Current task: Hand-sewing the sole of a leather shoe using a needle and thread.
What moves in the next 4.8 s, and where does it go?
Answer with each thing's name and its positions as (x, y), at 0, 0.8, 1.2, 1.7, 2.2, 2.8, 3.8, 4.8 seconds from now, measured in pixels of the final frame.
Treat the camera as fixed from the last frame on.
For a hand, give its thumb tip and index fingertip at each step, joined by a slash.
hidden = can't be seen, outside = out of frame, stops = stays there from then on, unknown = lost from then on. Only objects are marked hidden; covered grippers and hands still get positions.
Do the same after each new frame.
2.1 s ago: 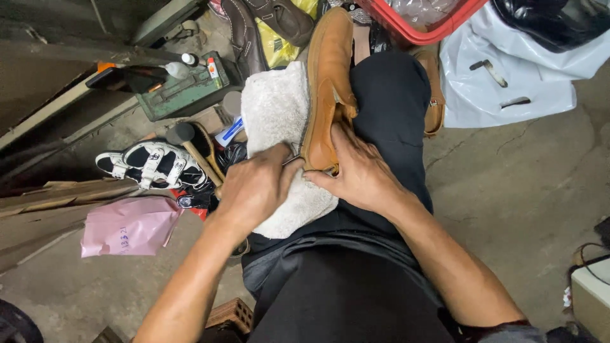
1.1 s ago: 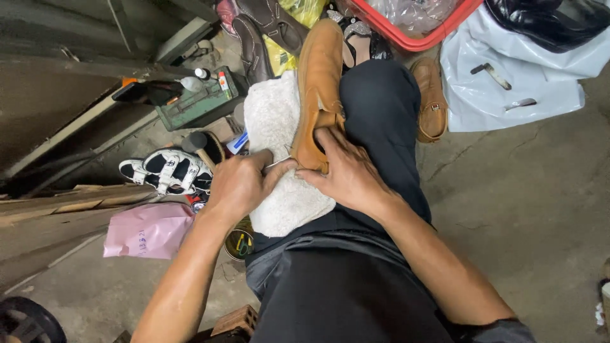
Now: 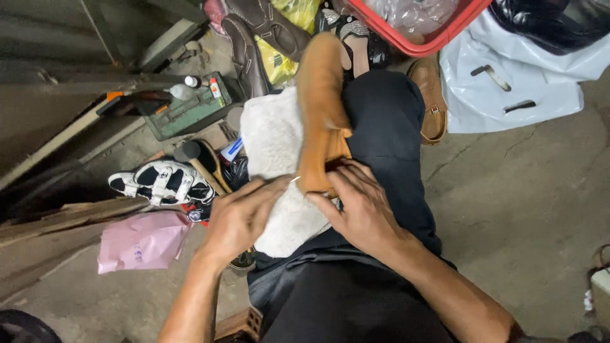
tan leather slip-on shoe: (322, 116) (318, 121) (325, 115) (313, 128) (312, 134) (313, 138) stops
metal sewing needle awl: (293, 179) (283, 186) (308, 182) (269, 188) (269, 188) (267, 187) (267, 187) (281, 188)
dark sewing thread: hidden hidden hidden (315, 158) (383, 159) (363, 150) (362, 190) hidden
left hand: (273, 197)/(294, 189) (272, 201)/(284, 191) (299, 199)/(308, 193) (267, 189)/(274, 194) (261, 194)/(268, 190) (264, 192)/(267, 186) (261, 192)/(267, 189) (284, 192)/(278, 199)
right hand: (308, 194)/(320, 186) (294, 202)/(314, 183) (322, 188)/(318, 177) (344, 180)/(348, 141) (452, 152)/(449, 151) (490, 110)/(476, 101) (391, 201)/(390, 190) (324, 187)/(311, 178)

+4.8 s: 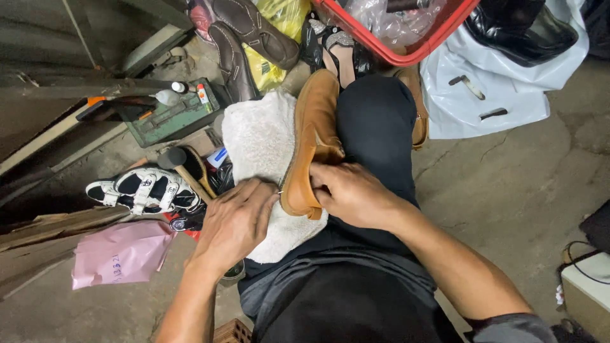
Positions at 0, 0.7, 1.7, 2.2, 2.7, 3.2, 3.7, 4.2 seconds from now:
tan leather slip-on shoe: (313, 143) (316, 136) (324, 140) (325, 137) (318, 143) (330, 145) (330, 145) (325, 142)
metal sewing needle awl: (277, 192) (271, 193) (262, 186) (227, 219) (183, 260) (125, 314) (218, 240) (280, 191)
dark sewing thread: hidden (284, 180) (298, 177) (287, 183) (271, 195) (279, 199) (289, 188) (298, 179)
left hand: (281, 196)/(274, 203) (285, 206)/(257, 205) (276, 191)/(277, 178) (290, 255)/(284, 259) (176, 315)/(175, 327) (184, 286)/(175, 275) (312, 216)/(297, 224) (287, 197)/(283, 183)
right hand: (319, 190)/(306, 182) (331, 190)/(317, 190) (375, 186)/(373, 172) (305, 214)/(344, 155) (317, 220)/(347, 152) (409, 175)/(405, 193) (491, 187)/(487, 179) (334, 214)/(340, 189)

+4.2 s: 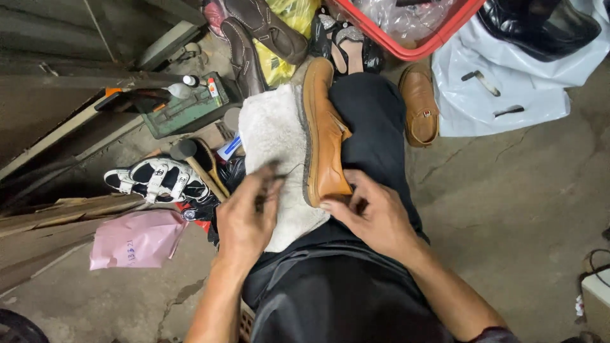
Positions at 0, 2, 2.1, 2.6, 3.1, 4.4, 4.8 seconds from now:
tan leather slip-on shoe: (324, 133) (327, 119) (327, 119) (327, 119) (327, 119) (320, 107) (325, 111)
metal sewing needle awl: (274, 179) hidden hidden (278, 195) (300, 200) (279, 172) (286, 173)
dark sewing thread: (294, 168) (277, 196) (279, 185) (292, 189) (322, 198) (270, 163) (271, 158)
left hand: (282, 185)/(278, 171) (86, 328)/(94, 334) (94, 312)/(98, 321) (289, 201)/(288, 181) (307, 203)/(323, 194) (258, 203)/(269, 180) (261, 206)/(275, 179)
right hand: (329, 205)/(337, 180) (374, 181)/(371, 167) (364, 190)/(360, 156) (430, 151)/(410, 172) (465, 112)/(466, 127) (306, 180)/(309, 166) (307, 178)/(310, 165)

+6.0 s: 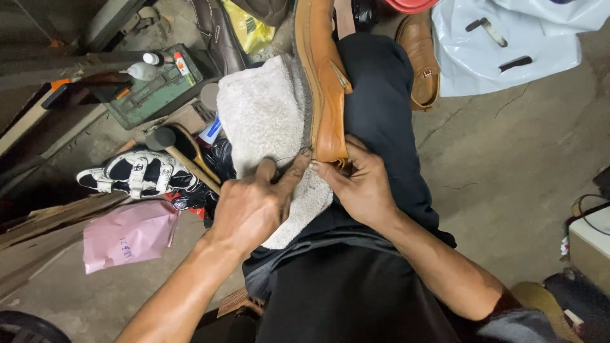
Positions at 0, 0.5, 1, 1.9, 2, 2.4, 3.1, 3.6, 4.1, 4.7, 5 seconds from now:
tan leather slip-on shoe: (322, 80) (299, 89) (293, 106) (310, 92) (310, 91) (318, 89) (298, 103) (305, 93) (306, 105) (312, 97) (309, 98)
metal sewing needle awl: (308, 152) (249, 167) (240, 171) (278, 166) (277, 166) (271, 176) (261, 192) (275, 184) (273, 193) (261, 200) (281, 185)
dark sewing thread: (284, 160) (284, 160) (284, 160) (264, 158) (263, 160) (262, 168) (259, 183) (267, 184) (274, 185) (272, 178) (271, 178)
left hand: (288, 185)/(306, 160) (243, 180)/(250, 174) (236, 186)/(239, 175) (266, 176)/(275, 176) (264, 175)/(275, 175) (265, 171)/(278, 174) (278, 195)/(252, 211) (292, 187)/(266, 190) (287, 196)/(264, 210) (247, 217)/(244, 215) (288, 197)/(276, 194)
right hand: (316, 163)/(316, 149) (309, 197)/(308, 180) (331, 187)/(327, 168) (320, 150)/(307, 150) (316, 150)/(304, 152) (326, 152)/(314, 154) (330, 163)/(311, 161) (334, 158)/(313, 171) (330, 167)/(345, 186) (297, 189)/(313, 178) (299, 188)/(315, 176)

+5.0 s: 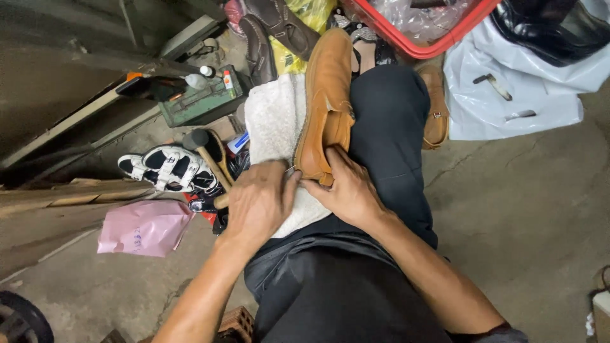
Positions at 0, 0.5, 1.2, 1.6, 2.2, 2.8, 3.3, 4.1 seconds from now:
metal sewing needle awl: (290, 169) (279, 170) (279, 169) (281, 171) (273, 181) (278, 182) (278, 182) (280, 170)
dark sewing thread: (282, 163) (282, 161) (283, 160) (281, 167) (278, 177) (273, 169) (271, 171) (280, 164)
left hand: (295, 179)/(284, 177) (297, 169)/(271, 184) (292, 169)/(265, 184) (291, 173)/(270, 189) (253, 202)/(250, 202) (257, 204)/(249, 210) (254, 201)/(261, 204) (294, 175)/(267, 185)
right hand: (305, 176)/(320, 167) (301, 171)/(317, 167) (301, 173)/(319, 167) (298, 177)/(317, 167) (303, 176)/(309, 159) (303, 174)/(309, 158) (302, 177)/(308, 161) (306, 175)/(316, 171)

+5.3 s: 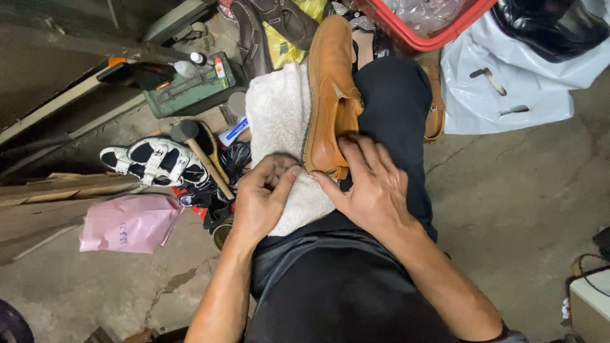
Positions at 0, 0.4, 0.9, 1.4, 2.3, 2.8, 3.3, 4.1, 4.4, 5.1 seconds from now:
tan leather slip-on shoe: (331, 98) (332, 94) (330, 94) (331, 91) (327, 91) (345, 94) (345, 94) (357, 85) (358, 81) (342, 90)
metal sewing needle awl: hidden (267, 154) (280, 160) hidden hidden (169, 225) (305, 171) hidden hidden hidden
dark sewing thread: (294, 163) (294, 160) (295, 157) (307, 148) (273, 167) (285, 171) (276, 166) (263, 159) (260, 158) (287, 175)
left hand: (299, 170)/(297, 164) (300, 153)/(303, 156) (290, 174)/(293, 154) (307, 151)/(310, 155) (209, 239)/(198, 267) (220, 230)/(215, 217) (321, 174)/(314, 169) (305, 165)/(317, 163) (305, 153)/(319, 138) (155, 249)/(149, 252)
right hand: (317, 171)/(338, 148) (319, 166)/(340, 136) (320, 162)/(340, 140) (319, 164)/(340, 139) (316, 168)/(342, 139) (440, 131)/(427, 151) (536, 143)/(551, 132) (345, 163)/(357, 154) (339, 158)/(355, 151) (360, 175)/(364, 135)

